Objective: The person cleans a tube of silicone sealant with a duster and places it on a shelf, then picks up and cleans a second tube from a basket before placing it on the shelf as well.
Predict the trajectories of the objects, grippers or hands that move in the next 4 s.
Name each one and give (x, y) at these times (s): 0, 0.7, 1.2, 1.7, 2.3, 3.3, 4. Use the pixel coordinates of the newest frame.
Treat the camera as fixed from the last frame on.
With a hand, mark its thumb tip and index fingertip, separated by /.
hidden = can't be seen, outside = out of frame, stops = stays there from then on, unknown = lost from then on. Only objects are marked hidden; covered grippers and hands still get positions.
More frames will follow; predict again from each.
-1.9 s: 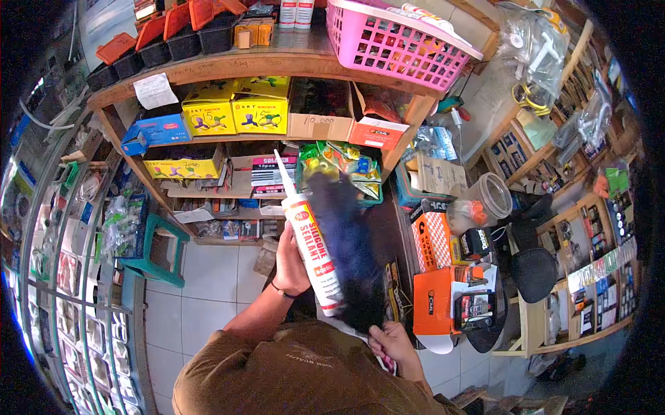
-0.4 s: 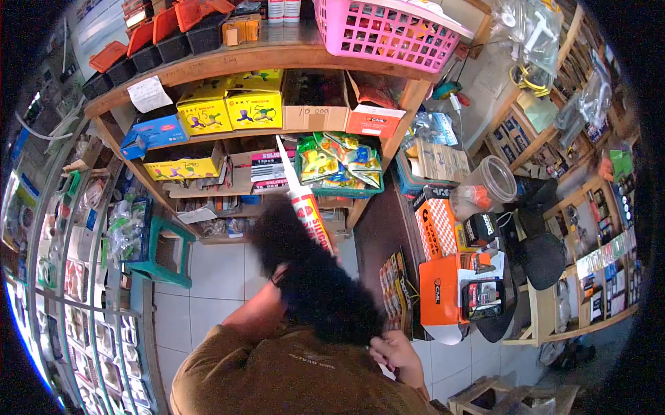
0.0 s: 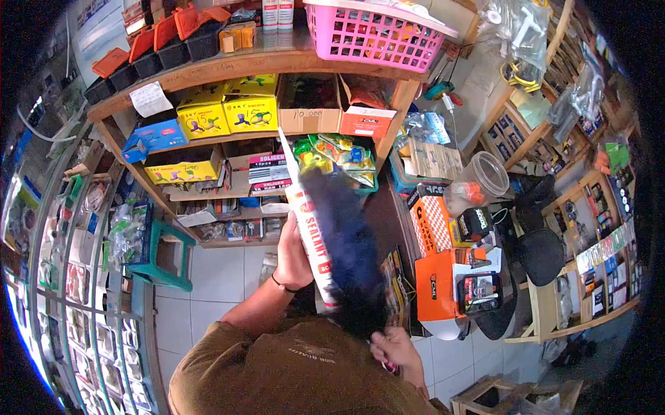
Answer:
white silicone sealant tube: (313, 237) (316, 216) (299, 219) (288, 235) (290, 212) (309, 220) (297, 229)
dark feather duster with pink handle: (348, 259) (320, 273) (296, 282) (326, 255) (294, 274) (343, 244) (333, 247)
left hand: (291, 211)/(321, 204) (300, 208)/(324, 213) (270, 210)/(306, 205) (262, 202)/(299, 201) (274, 207)/(298, 203) (285, 199)/(318, 199) (275, 205)/(309, 202)
right hand: (371, 336)/(378, 351) (371, 330)/(377, 344) (357, 335)/(366, 347) (349, 328)/(356, 341) (349, 327)/(356, 340) (354, 324)/(362, 337) (355, 328)/(362, 342)

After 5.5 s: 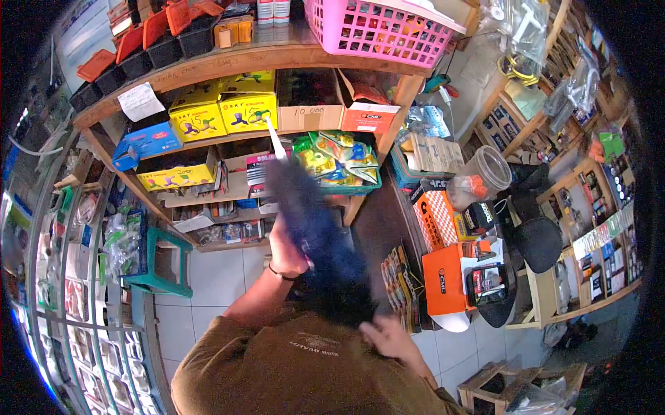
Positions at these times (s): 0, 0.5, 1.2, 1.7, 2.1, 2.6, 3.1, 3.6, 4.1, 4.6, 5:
white silicone sealant tube: (299, 220) (306, 224) (296, 214) (303, 197) (296, 211) (308, 208) (316, 205) (307, 243) (287, 235) (290, 233) (237, 243)
dark feather duster with pink handle: (324, 252) (357, 235) (296, 272) (303, 261) (333, 237) (307, 267) (312, 264) (383, 226) (313, 256) (297, 288) (293, 231)
left hand: (281, 205)/(312, 200) (273, 203)/(308, 195) (283, 202)/(307, 190) (282, 195)/(316, 187) (278, 193)/(312, 184) (289, 201)/(317, 193) (296, 207)/(322, 198) (267, 216)/(316, 217) (273, 225)/(299, 211) (265, 231)/(301, 221) (207, 225)/(239, 212)
right hand: (364, 323)/(373, 331) (369, 323)/(374, 329) (369, 325)/(372, 325) (369, 325)/(378, 331) (371, 317)/(374, 324) (375, 320)/(381, 329) (373, 326)/(384, 330) (381, 313)/(382, 325) (370, 330)/(374, 332) (367, 335)/(370, 332) (321, 326)/(325, 327)

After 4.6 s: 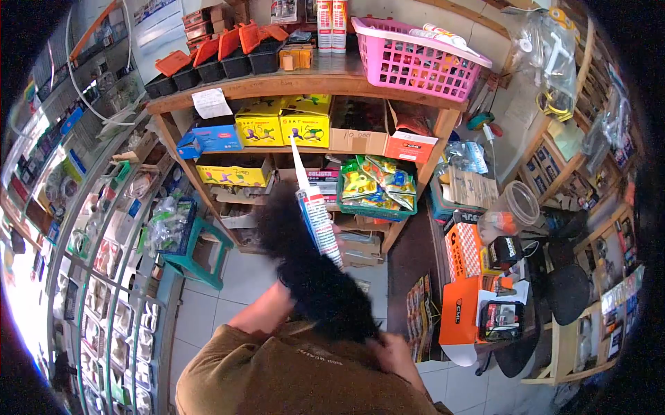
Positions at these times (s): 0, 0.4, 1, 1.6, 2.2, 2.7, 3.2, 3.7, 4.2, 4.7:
white silicone sealant tube: (319, 226) (274, 227) (214, 235) (220, 216) (218, 215) (209, 209) (202, 231) (202, 226) (221, 211) (206, 197)
dark feather duster with pink handle: (317, 280) (324, 231) (257, 247) (217, 265) (220, 265) (232, 258) (250, 244) (258, 235) (237, 257) (227, 253)
left hand: (299, 220)/(330, 218) (253, 208)/(281, 203) (199, 222)/(218, 214) (205, 209)/(222, 200) (203, 210)/(220, 199) (194, 216)/(213, 206) (187, 216)/(208, 206) (191, 214)/(204, 204) (205, 210)/(223, 203) (198, 211)/(212, 201)
right hand: (368, 337)/(373, 337) (329, 318)/(333, 322) (261, 316)/(271, 328) (256, 302)/(273, 315) (264, 301)/(281, 314) (265, 316)/(282, 329) (259, 321)/(276, 333) (266, 311)/(276, 328) (262, 312)/(277, 326) (260, 311)/(274, 327)

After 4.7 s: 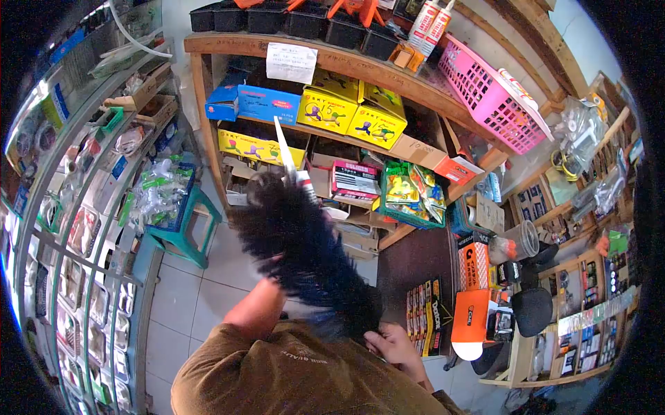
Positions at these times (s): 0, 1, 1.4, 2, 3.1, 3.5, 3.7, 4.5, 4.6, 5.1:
white silicone sealant tube: (309, 195) (308, 233) (304, 213) (287, 236) (394, 253) (431, 281) (432, 281) (344, 203) (343, 217) (329, 207)
dark feather duster with pink handle: (309, 261) (359, 251) (310, 262) (326, 254) (371, 303) (440, 288) (440, 281) (368, 242) (370, 242) (363, 230)
left hand: (288, 210)/(319, 203) (284, 206)/(318, 205) (277, 209)/(309, 204) (267, 213)/(296, 206) (375, 236)/(399, 233) (418, 263)/(438, 259) (419, 264)/(440, 259) (335, 200)/(360, 196) (326, 197)/(349, 194) (313, 186)/(341, 185)
right hand: (366, 331)/(377, 343) (362, 328)/(370, 340) (359, 329)/(366, 338) (346, 332)/(358, 341) (426, 345)/(428, 350) (453, 349)/(455, 353) (452, 347)/(455, 354) (394, 319)/(397, 328) (386, 316)/(391, 326) (369, 310)/(375, 320)

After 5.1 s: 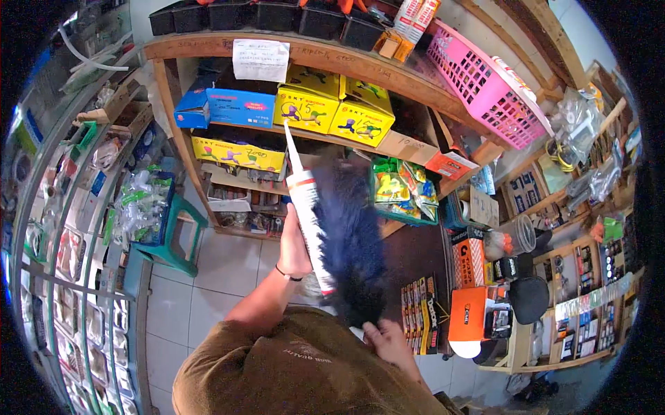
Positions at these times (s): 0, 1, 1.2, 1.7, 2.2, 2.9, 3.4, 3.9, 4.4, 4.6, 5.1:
white silicone sealant tube: (311, 226) (313, 218) (302, 212) (308, 224) (314, 232) (306, 226) (295, 224) (307, 216) (293, 215) (297, 227) (294, 223)
dark feather duster with pink handle: (351, 244) (296, 264) (331, 246) (337, 251) (355, 244) (301, 274) (286, 277) (295, 260) (312, 244) (344, 236) (328, 236)
left hand: (291, 204)/(323, 199) (291, 202)/(324, 198) (293, 202)/(321, 198) (298, 206)/(323, 203) (291, 208)/(321, 205) (287, 218)/(312, 213) (272, 213)/(298, 207) (285, 210)/(312, 204) (279, 202)/(311, 198) (262, 209)/(299, 200) (282, 208)/(306, 200)
right hand: (362, 330)/(368, 337) (361, 324)/(369, 329) (366, 324)/(370, 329) (362, 328)/(369, 332) (363, 323)/(369, 332) (358, 329)/(364, 335) (353, 329)/(362, 332) (354, 326)/(361, 327) (352, 324)/(361, 328) (359, 318)/(365, 321) (356, 317)/(362, 321)

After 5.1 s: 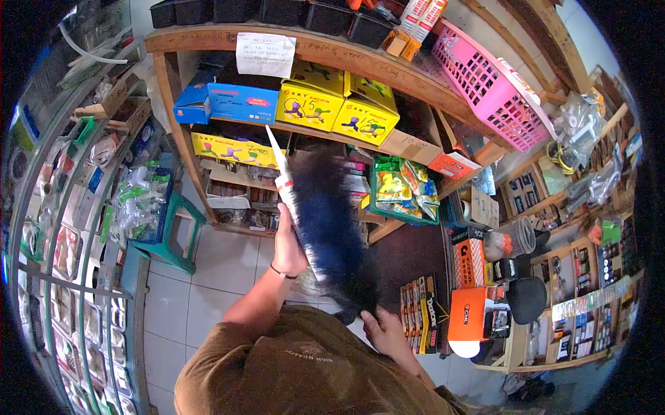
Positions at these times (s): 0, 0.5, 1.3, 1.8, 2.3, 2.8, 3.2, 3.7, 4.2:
white silicone sealant tube: (298, 223) (297, 224) (310, 220) (307, 214) (299, 207) (299, 218) (291, 233) (299, 244) (300, 214)
dark feather duster with pink handle: (332, 237) (314, 252) (300, 266) (294, 261) (309, 244) (325, 224) (363, 214) (338, 91) (351, 119)
left hand: (286, 207)/(310, 200) (280, 200)/(309, 199) (281, 201)/(314, 205) (286, 200)/(316, 201) (285, 201)/(313, 197) (279, 194)/(309, 197) (261, 210)/(298, 214) (273, 233)/(308, 232) (293, 204)/(306, 186)
right hand: (360, 318)/(366, 322) (355, 325)/(362, 328) (356, 323)/(362, 326) (354, 320)/(365, 324) (357, 313)/(364, 318) (354, 306)/(361, 307) (377, 277)/(380, 290) (339, 112)/(341, 118) (318, 258)/(315, 218)

